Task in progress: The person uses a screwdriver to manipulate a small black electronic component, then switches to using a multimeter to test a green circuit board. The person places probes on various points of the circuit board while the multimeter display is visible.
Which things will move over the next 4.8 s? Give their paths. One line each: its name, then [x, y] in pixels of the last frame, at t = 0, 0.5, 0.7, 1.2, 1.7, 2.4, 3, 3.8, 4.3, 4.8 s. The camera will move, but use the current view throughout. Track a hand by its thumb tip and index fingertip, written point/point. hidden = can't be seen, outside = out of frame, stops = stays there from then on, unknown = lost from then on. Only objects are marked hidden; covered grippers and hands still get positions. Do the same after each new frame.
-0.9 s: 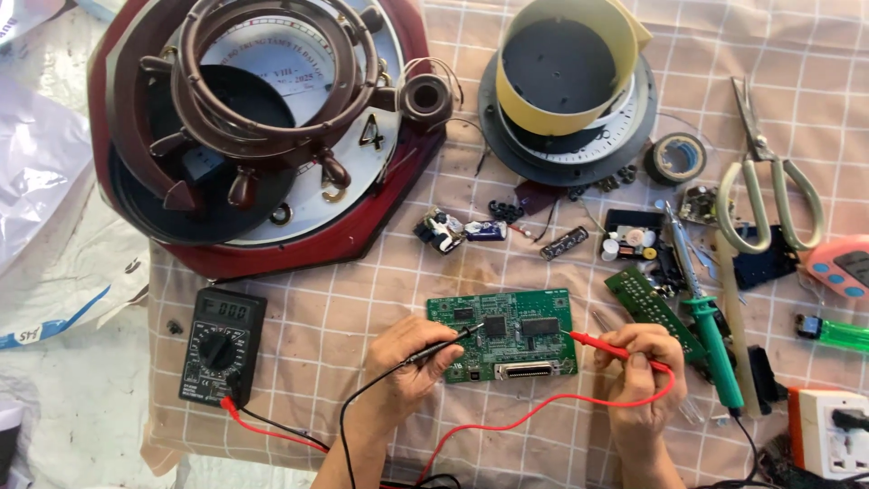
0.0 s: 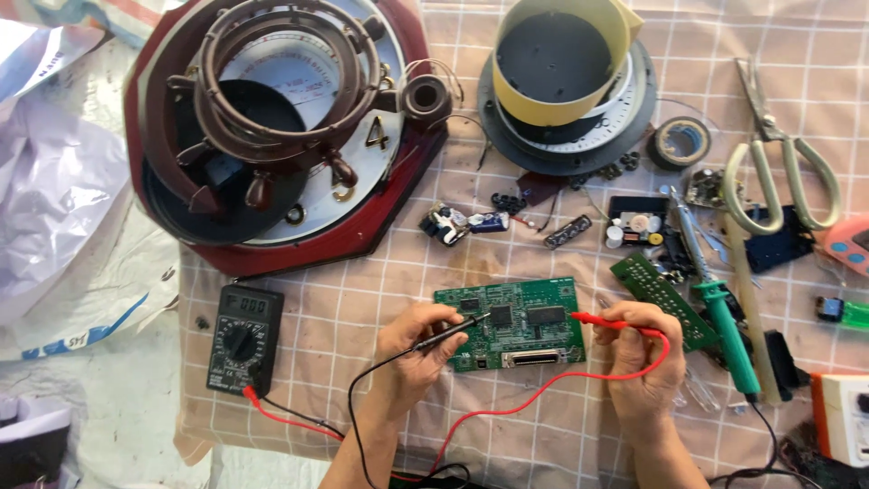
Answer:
black multimeter probe: [443, 336] [449, 331] [446, 330] [449, 330] [413, 335] [412, 324] [410, 324] [414, 328] [428, 333] [429, 333]
left hand: [462, 335]/[458, 322] [468, 333]/[464, 322] [467, 331]/[464, 319] [465, 331]/[465, 320] [433, 325]/[432, 322] [432, 317]/[432, 314] [433, 316]/[432, 313] [435, 323]/[433, 320] [445, 326]/[443, 322] [446, 326]/[442, 324]

